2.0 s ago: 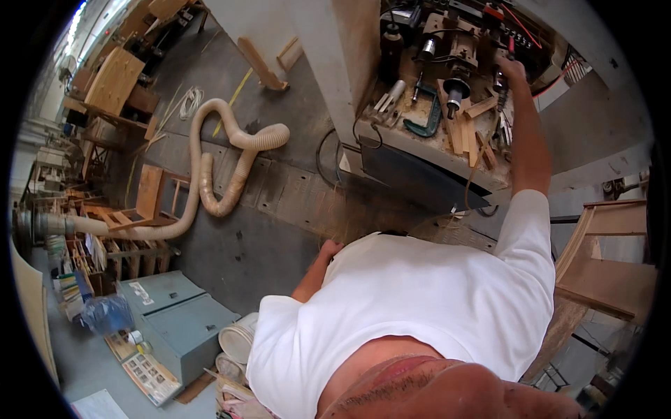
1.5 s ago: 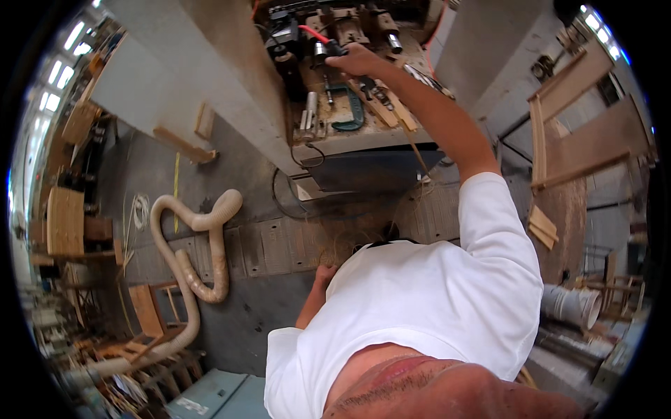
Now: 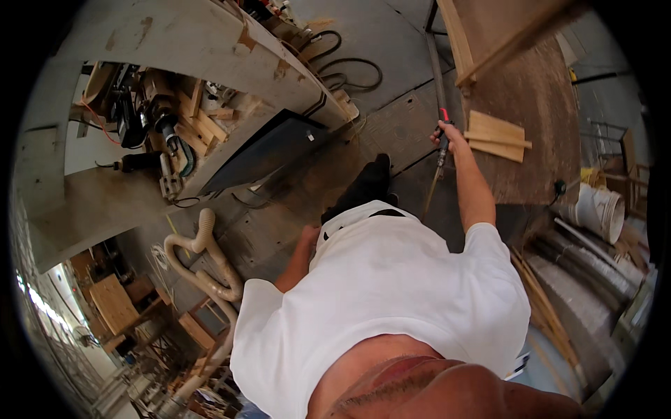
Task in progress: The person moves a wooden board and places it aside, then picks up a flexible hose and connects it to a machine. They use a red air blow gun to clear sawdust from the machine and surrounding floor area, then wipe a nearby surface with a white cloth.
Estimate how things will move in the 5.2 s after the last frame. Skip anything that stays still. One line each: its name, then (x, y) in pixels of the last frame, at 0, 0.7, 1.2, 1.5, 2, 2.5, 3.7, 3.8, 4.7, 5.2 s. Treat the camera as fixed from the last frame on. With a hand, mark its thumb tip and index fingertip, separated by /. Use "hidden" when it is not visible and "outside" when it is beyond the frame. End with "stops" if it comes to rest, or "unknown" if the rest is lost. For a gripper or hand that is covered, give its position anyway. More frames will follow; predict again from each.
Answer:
air blow gun with red nozzle: (445, 134) (383, 51) outside outside outside outside outside outside outside outside
thin yellowish air hose: (431, 194) (349, 111) (422, 57) (401, 20) (339, 52) (347, 59) outside outside outside outside
left hand: (321, 226)/(317, 229) (343, 167)/(342, 173) (349, 133)/(349, 139) (358, 104)/(360, 111) (359, 65)/(367, 69) (363, 58)/(367, 65) (354, 15)/(355, 21) (352, 13)/(353, 18) outside outside
right hand: (439, 119)/(437, 128) (373, 54)/(379, 59) outside outside outside outside outside outside outside outside

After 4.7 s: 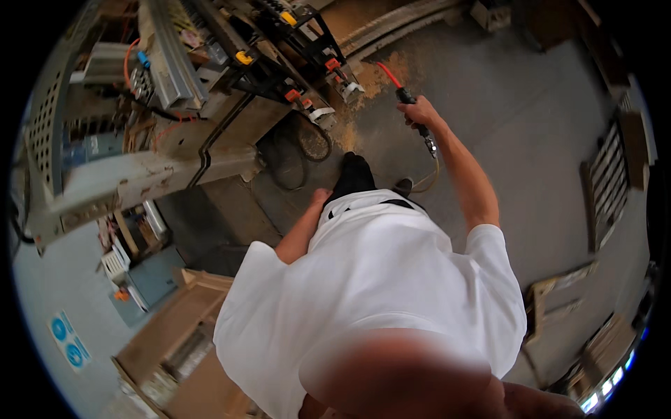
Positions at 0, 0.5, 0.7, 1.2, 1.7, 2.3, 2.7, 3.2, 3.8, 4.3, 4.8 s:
air blow gun with red nozzle: (406, 97) (379, 34) (376, 32) (369, 22) (327, 16) outside outside outside outside outside outside
thin yellowish air hose: (430, 182) (439, 105) (321, 169) (359, 163) (374, 138) (382, 121) (379, 129) (377, 144) (366, 117) (375, 116) (369, 79)
left hand: (334, 189)/(331, 191) (353, 178)/(354, 181) (355, 162)/(357, 167) (389, 151)/(393, 156) (413, 130)/(412, 135) (424, 123)/(425, 127) (400, 114)/(401, 119) (400, 124)/(401, 129) (384, 123)/(388, 126) (404, 122)/(409, 127) (396, 81)/(400, 86)
right hand: (404, 105)/(413, 114) (380, 43)/(390, 46) (376, 40)/(385, 43) (371, 29)/(381, 30) (334, 18)/(341, 16) outside outside outside outside outside outside

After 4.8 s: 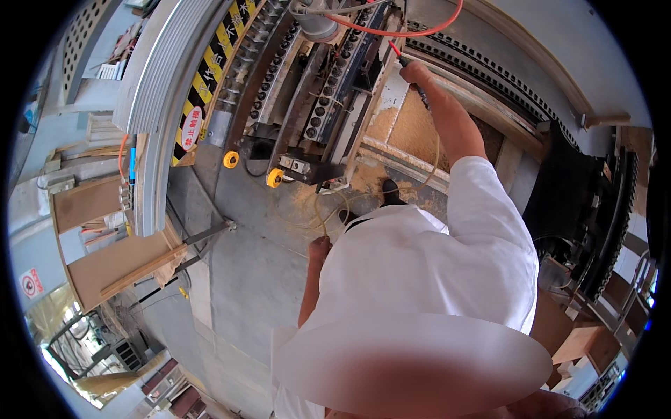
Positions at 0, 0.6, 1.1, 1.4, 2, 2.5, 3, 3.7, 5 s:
air blow gun with red nozzle: (405, 63) (410, 46) (408, 39) (402, 60) (324, 102) (280, 69) (287, 74) (290, 74) (275, 104)
thin yellowish air hose: (319, 213) (321, 211) (309, 213) (304, 219) (290, 213) (278, 233) (281, 227) (284, 218) (286, 218)
left hand: (327, 237)/(330, 239) (332, 234)/(334, 237) (332, 226)/(334, 227) (325, 227)/(325, 226) (302, 234)/(304, 235) (300, 249)/(303, 246) (298, 245)/(301, 243) (298, 240)/(300, 240) (291, 234)/(293, 236)
right hand: (403, 72)/(406, 76) (403, 54)/(411, 60) (403, 46)/(414, 50) (400, 74)/(414, 77) (326, 123)/(346, 120) (294, 79)/(304, 78) (297, 80)/(301, 76) (302, 76)/(305, 74) (285, 108)/(290, 104)

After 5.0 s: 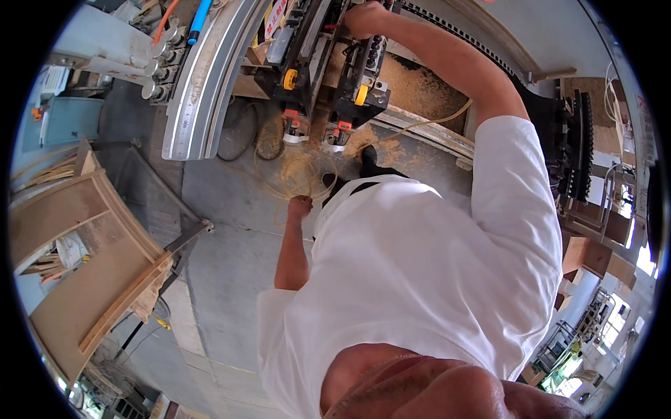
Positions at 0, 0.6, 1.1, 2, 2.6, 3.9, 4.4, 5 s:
air blow gun with red nozzle: (343, 28) outside (360, 9) (365, 37) (341, 149) (333, 116) (302, 148) (280, 134)
thin yellowish air hose: (300, 181) (309, 186) (308, 185) (283, 217) (252, 219) (216, 216) stops
left hand: (311, 198)/(311, 201) (323, 210)/(324, 213) (324, 209)/(324, 211) (306, 236)/(306, 238) (268, 244)/(267, 243) (227, 244)/(228, 242) (213, 247)/(213, 244) (235, 255)/(235, 252)
right hand: (359, 31)/(359, 30) (364, 4)/outside (367, 6)/(367, 0) (378, 45)/(386, 42) (345, 160)/(355, 156) (321, 123)/(330, 127) (294, 158)/(302, 160) (265, 112)/(271, 115)

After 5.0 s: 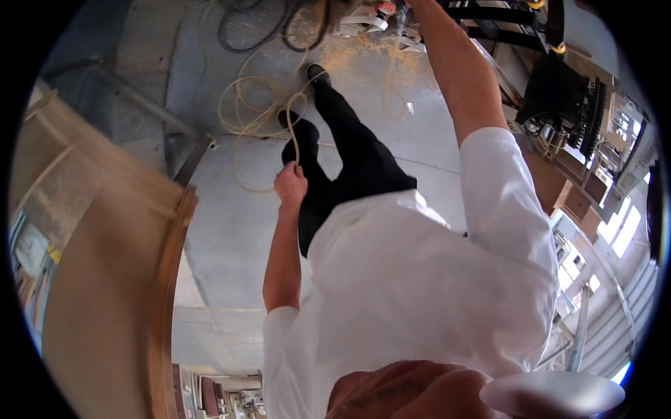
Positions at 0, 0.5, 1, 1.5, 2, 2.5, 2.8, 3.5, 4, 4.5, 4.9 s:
air blow gun with red nozzle: (402, 16) outside outside outside outside outside outside (380, 9) (464, 93) (494, 136) (522, 172)
thin yellowish air hose: (255, 117) (284, 90) (293, 90) (292, 91) (289, 93) (288, 97) (290, 98) (289, 104) (297, 126) (348, 142) (424, 154)
left hand: (299, 169)/(296, 164) (312, 152)/(309, 144) (328, 158)/(326, 150) (332, 158)/(330, 150) (328, 162)/(327, 155) (330, 165)/(328, 158) (332, 165)/(330, 158) (336, 171)/(334, 164) (317, 192)/(315, 186) (353, 204)/(349, 197) (419, 176)/(413, 171)
right hand: outside outside outside outside outside outside outside outside (454, 92)/(451, 97) (491, 138)/(483, 139) (524, 171)/(517, 168)

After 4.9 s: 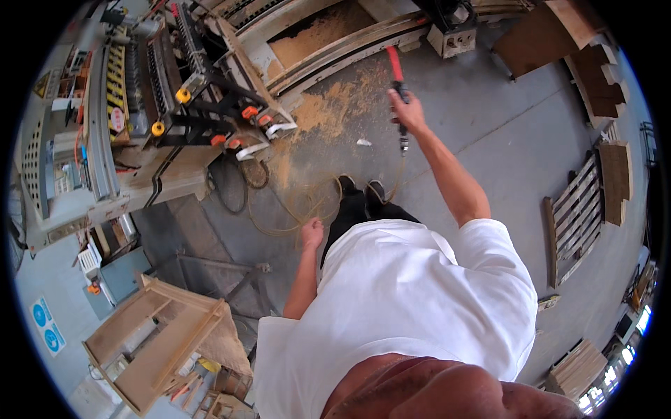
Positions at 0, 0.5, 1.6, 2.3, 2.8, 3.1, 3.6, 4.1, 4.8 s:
air blow gun with red nozzle: (399, 92) (485, 46) (369, 26) (317, 46) (298, 53) (305, 16) outside outside outside
thin yellowish air hose: (307, 204) (427, 148) (337, 141) (319, 142) (319, 138) (320, 116) (309, 99) (313, 93) (315, 95)
left hand: (319, 221)/(318, 220) (332, 186)/(330, 187) (385, 148)/(382, 150) (348, 144)/(348, 148) (352, 140)/(348, 144) (356, 120)/(355, 125) (337, 90)/(335, 94) (347, 90)/(345, 95) (354, 89)/(354, 96)
right hand: (390, 93)/(395, 98) (475, 43)/(479, 51) (364, 32)/(374, 34) (320, 50)/(330, 46) (305, 55)/(311, 51) (304, 22)/(315, 21) outside outside outside

